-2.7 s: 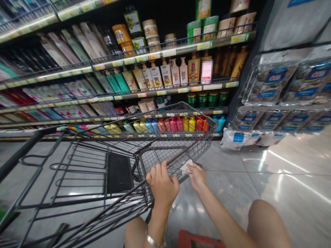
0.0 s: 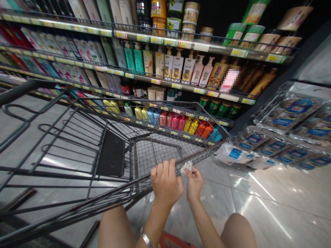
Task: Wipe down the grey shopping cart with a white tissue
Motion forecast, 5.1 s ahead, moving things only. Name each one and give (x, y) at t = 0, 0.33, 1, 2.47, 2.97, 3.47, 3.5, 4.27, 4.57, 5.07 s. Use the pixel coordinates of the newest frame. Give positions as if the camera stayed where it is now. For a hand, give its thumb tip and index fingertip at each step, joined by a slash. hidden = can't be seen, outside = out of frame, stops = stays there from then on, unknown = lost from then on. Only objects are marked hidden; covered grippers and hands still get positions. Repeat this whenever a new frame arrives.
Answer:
white tissue: (187, 167) (181, 175) hidden (178, 171) (180, 173) (181, 175) (181, 175) (180, 172) (179, 172) (180, 165)
left hand: (172, 175)/(174, 161) (172, 176)/(174, 161) (173, 176)/(173, 162) (173, 176)/(174, 160) (172, 175)/(173, 161) (172, 174)/(173, 161) (172, 174)/(173, 161) (170, 176)/(173, 159) (162, 171)/(160, 163) (162, 164)/(158, 161)
right hand: (186, 169)/(189, 168) (178, 175)/(180, 176) unknown

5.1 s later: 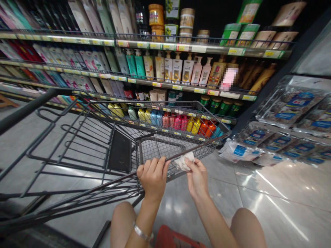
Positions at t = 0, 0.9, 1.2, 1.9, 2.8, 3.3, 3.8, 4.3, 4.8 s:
white tissue: (185, 161) (183, 164) (186, 163) (186, 168) (178, 167) (183, 166) (178, 169) (175, 167) (174, 162)
left hand: (167, 160)/(164, 158) (172, 160)/(168, 159) (175, 156)/(170, 154) (164, 161)/(161, 155) (166, 157)/(162, 154) stops
right hand: (186, 158)/(189, 158) (183, 170)/(177, 167) (186, 168)/(182, 166) (186, 165)/(190, 163) (178, 166)/(179, 163) (182, 165)/(184, 165) (176, 165)/(179, 165) (176, 164)/(178, 163) (172, 165)/(174, 163)

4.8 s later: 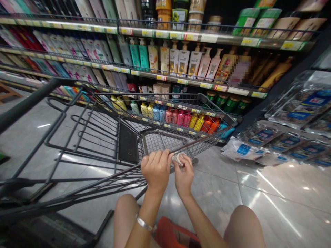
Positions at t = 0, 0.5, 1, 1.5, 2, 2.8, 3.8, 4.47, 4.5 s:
grey wire shopping cart: (131, 143) (133, 141) (132, 140) (133, 140) (131, 143) (139, 147) (156, 141) stops
white tissue: (178, 158) (180, 160) (181, 165) (179, 164) (181, 167) (189, 160) (193, 153) (188, 159) (188, 159)
left hand: (172, 153)/(168, 152) (173, 152)/(168, 152) (172, 153)/(168, 152) (173, 152)/(168, 151) (173, 152)/(168, 152) (187, 150)/(185, 146) (185, 155)/(179, 152) (189, 154)/(182, 151) (189, 153)/(182, 151)
right hand: (176, 161)/(177, 160) (179, 164)/(176, 161) (179, 166)/(177, 164) (178, 166)/(178, 165) (177, 162)/(180, 164) (183, 162)/(184, 160) (192, 158)/(192, 149) (187, 158)/(186, 156) (187, 158)/(186, 156)

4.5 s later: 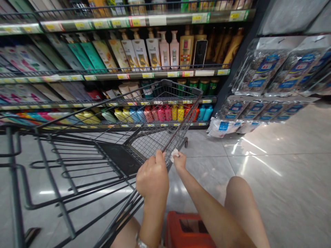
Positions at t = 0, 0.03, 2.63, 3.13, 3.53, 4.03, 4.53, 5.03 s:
white tissue: (174, 154) (174, 154) (179, 158) (175, 158) (174, 157) (169, 162) (170, 163) (173, 162)
left hand: (164, 154)/(158, 154) (164, 154)/(158, 153) (166, 153)/(161, 151) (163, 157)/(161, 151) (163, 160)/(161, 150) (155, 169)/(153, 169) (154, 170)/(155, 172) (154, 169)/(153, 170)
right hand: (173, 154)/(172, 152) (173, 154)/(172, 152) (177, 153)/(178, 154) (172, 157)/(172, 156) (171, 156)/(170, 155) (168, 164)/(168, 162) (171, 163)/(171, 162) (172, 161)/(173, 160)

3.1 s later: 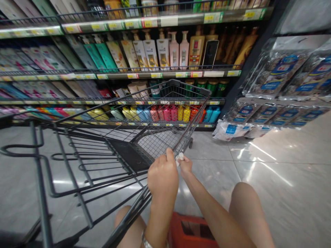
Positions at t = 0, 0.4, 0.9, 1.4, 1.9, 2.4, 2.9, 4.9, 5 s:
grey wire shopping cart: (129, 154) (127, 155) (129, 154) (129, 152) (129, 151) (129, 152) (130, 152) (100, 175) (102, 173)
white tissue: (179, 158) (178, 158) (174, 163) (175, 164) (177, 163) (178, 163) (173, 166) hidden (181, 167)
left hand: (169, 157)/(167, 150) (169, 160)/(167, 150) (161, 168)/(158, 168) (160, 169)/(161, 172) (160, 169)/(159, 169) (159, 169)/(159, 171) (161, 166)/(158, 170) (154, 208)/(156, 188) (158, 210)/(154, 190)
right hand: (176, 157)/(177, 156) (176, 156)/(175, 155) (173, 164)/(173, 162) (175, 164)/(175, 163) (176, 161)/(177, 161) (176, 160)/(176, 161) (170, 166)/(170, 167) unknown

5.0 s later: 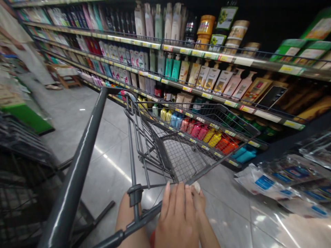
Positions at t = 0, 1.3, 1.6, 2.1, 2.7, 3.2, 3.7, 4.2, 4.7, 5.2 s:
white tissue: (197, 187) (187, 193) (191, 186) (191, 184) (190, 191) (190, 187) (192, 184) (194, 181) (191, 183) (192, 187)
left hand: (192, 208)/(189, 189) (177, 196)/(180, 179) (177, 192)/(179, 178) (179, 188)/(182, 173) (179, 192)/(181, 175) stops
right hand: (192, 185)/(193, 185) (185, 193)/(185, 189) (189, 185)/(188, 183) (187, 184)/(186, 184) (182, 190)/(182, 187) (186, 186)/(185, 184) unknown

